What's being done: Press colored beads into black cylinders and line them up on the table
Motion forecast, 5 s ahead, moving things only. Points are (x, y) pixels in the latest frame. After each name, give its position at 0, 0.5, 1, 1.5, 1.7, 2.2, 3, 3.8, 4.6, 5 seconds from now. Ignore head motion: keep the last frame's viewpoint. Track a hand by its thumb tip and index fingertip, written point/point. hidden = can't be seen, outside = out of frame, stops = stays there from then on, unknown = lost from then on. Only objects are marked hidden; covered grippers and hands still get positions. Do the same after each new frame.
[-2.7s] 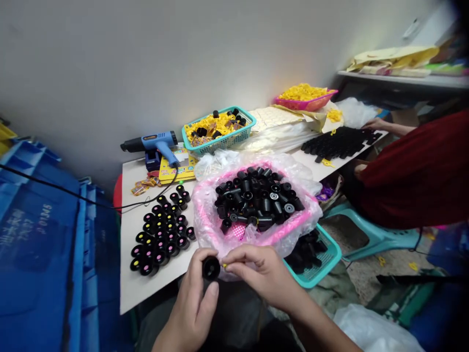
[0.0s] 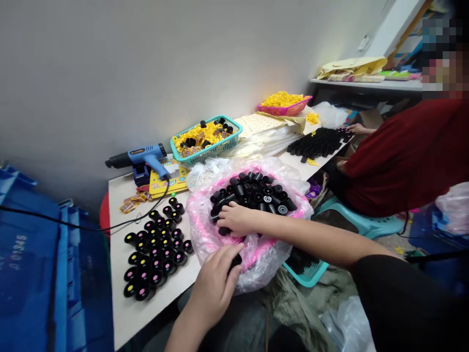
black plastic cylinder: (235, 261) (244, 268) (244, 266) (245, 264) (246, 264) (239, 258) (203, 264) (207, 298) (217, 240) (221, 220)
left hand: (231, 268)/(237, 247) (244, 274)/(250, 256) (246, 274)/(251, 256) (247, 271)/(252, 253) (248, 271)/(251, 252) (245, 264)/(251, 251) (206, 270)/(200, 249) (211, 309)/(206, 280) (218, 246)/(227, 236) (214, 229)/(232, 220)
right hand: (229, 233)/(223, 226) (225, 223)/(229, 214) (228, 219)/(228, 215) (236, 206)/(247, 215) (221, 217)/(221, 210) (259, 230)/(247, 219) (221, 213)/(222, 212) (208, 307)/(201, 306) (235, 222)/(225, 227) (234, 222)/(231, 221)

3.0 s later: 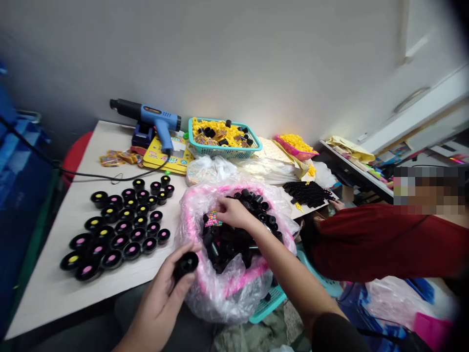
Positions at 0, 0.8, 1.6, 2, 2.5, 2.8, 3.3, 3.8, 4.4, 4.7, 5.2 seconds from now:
black plastic cylinder: (186, 265) (189, 306) (213, 245) (221, 225) (209, 219) (210, 268) (199, 258) (133, 303) (154, 328) (161, 337) (164, 334)
small yellow bead: hidden hidden hidden hidden (230, 245) (229, 250) outside outside (186, 342) (188, 322) (173, 340)
left hand: (188, 274)/(188, 247) (188, 325)/(196, 288) (216, 253)/(228, 246) (212, 232)/(233, 231) (208, 230)/(215, 219) (227, 265)/(230, 251) (218, 256)/(219, 246) (148, 282)/(154, 275) (148, 346)/(162, 305) outside/(160, 301) outside/(164, 298)
right hand: (216, 216)/(215, 215) (197, 326)/(190, 322) (239, 235)/(228, 236) (231, 233)/(232, 231) (233, 234)/(225, 226) (245, 229)/(224, 224) (251, 231)/(235, 225) outside (183, 348)/(181, 349) (186, 327)/(184, 326) (176, 349)/(171, 345)

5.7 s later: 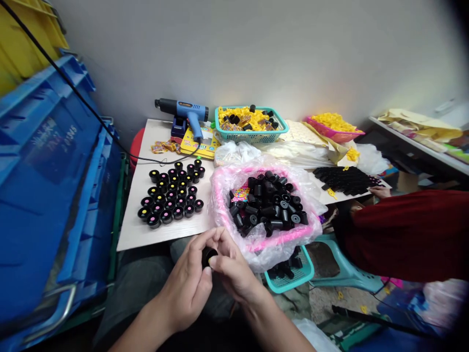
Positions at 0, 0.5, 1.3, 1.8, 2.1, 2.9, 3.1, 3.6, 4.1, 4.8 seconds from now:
black plastic cylinder: (209, 257) (184, 244) (142, 178) (147, 181) stops
black plastic cylinder: hidden hidden (259, 175) (219, 192) (214, 218) (245, 241) (248, 242) (248, 242) (231, 237) (222, 243)
left hand: (204, 267)/(210, 232) (188, 238)/(183, 218) (151, 179)/(146, 172) (219, 199)/(211, 178) (220, 221)/(219, 209) (247, 249)/(253, 237) (250, 247)/(256, 237) (250, 247)/(255, 239) (234, 241)/(237, 225) (223, 250)/(231, 233)
right hand: (211, 264)/(217, 245) (231, 259)/(221, 242) (255, 177)/(258, 168) (229, 191)/(222, 178) (249, 184)/(247, 186) (254, 192)/(256, 192) (258, 192)/(261, 195) (244, 187)/(244, 186) (239, 189)/(242, 188) (229, 244)/(229, 243)

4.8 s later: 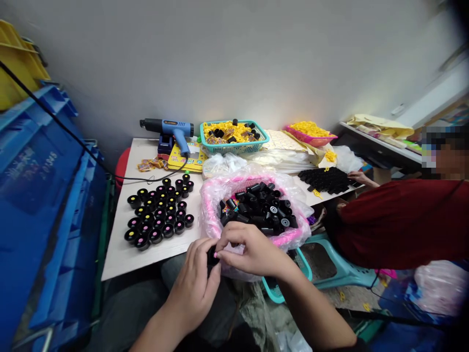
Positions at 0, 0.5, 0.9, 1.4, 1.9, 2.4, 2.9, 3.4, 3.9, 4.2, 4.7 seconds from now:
black plastic cylinder: (213, 256) (221, 265) (248, 222) (254, 193) (227, 238) (216, 245) (203, 254) (202, 251) (196, 261) (167, 251) (105, 207)
small pink bead: (216, 254) hidden hidden hidden hidden hidden (215, 251) (206, 256) (197, 261) (185, 247) (162, 223)
left hand: (214, 263)/(220, 245) (218, 269)/(226, 249) (245, 235)/(251, 223) (250, 196)/(255, 197) (227, 225)/(231, 224) (222, 245)/(222, 246) (192, 237)/(206, 231) (192, 252)/(195, 229) (187, 248)/(191, 228) (171, 243)/(162, 227) (116, 202)/(117, 203)
right hand: (219, 256)/(219, 256) (221, 268)/(218, 247) (246, 234)/(243, 216) (248, 199)/(247, 192) (246, 217)/(241, 200) (221, 251)/(218, 220) (218, 253)/(211, 251) (207, 259)/(209, 248) (207, 261)/(203, 247) (206, 271)/(200, 247) (229, 205)/(229, 199)

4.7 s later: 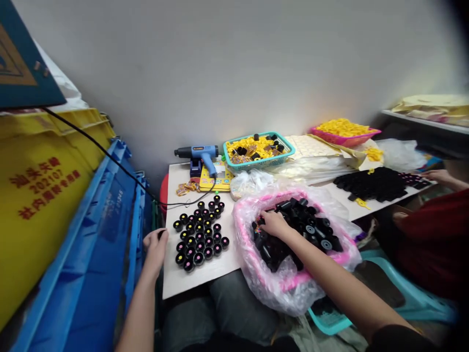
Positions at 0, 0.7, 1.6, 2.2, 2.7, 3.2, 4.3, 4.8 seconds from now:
black plastic cylinder: (160, 235) (179, 233) stops
black plastic cylinder: hidden (240, 263) hidden hidden (254, 214) (249, 212) (247, 216) (242, 216)
small pink bead: (203, 255) (178, 233) stops
left hand: (168, 230)/(168, 230) (247, 264)/(244, 255) unknown
right hand: (262, 225)/(261, 218) (268, 258)/(258, 233) (267, 225)/(265, 218) (267, 218)/(264, 215) (270, 227)/(266, 225) (268, 216)/(267, 213) (261, 218)/(261, 219) (253, 223)/(249, 223)

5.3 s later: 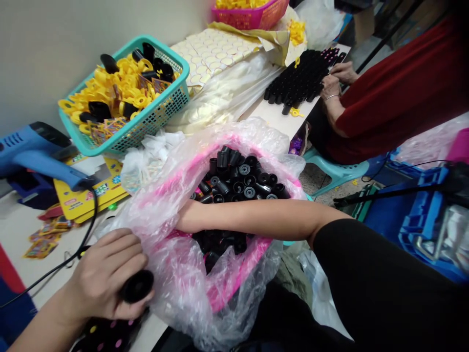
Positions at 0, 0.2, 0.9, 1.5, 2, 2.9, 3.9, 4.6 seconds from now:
black plastic cylinder: (137, 286) (172, 231) (184, 297) (172, 345) outside (132, 243) (136, 249) (136, 249)
small yellow bead: hidden hidden (202, 260) hidden hidden hidden (135, 248) (135, 248)
left hand: (148, 277)/(153, 268) (178, 239)/(172, 233) (187, 322)/(181, 296) outside/(163, 349) outside (140, 258)/(142, 243) (226, 238)/(219, 235) (194, 226)/(189, 200)

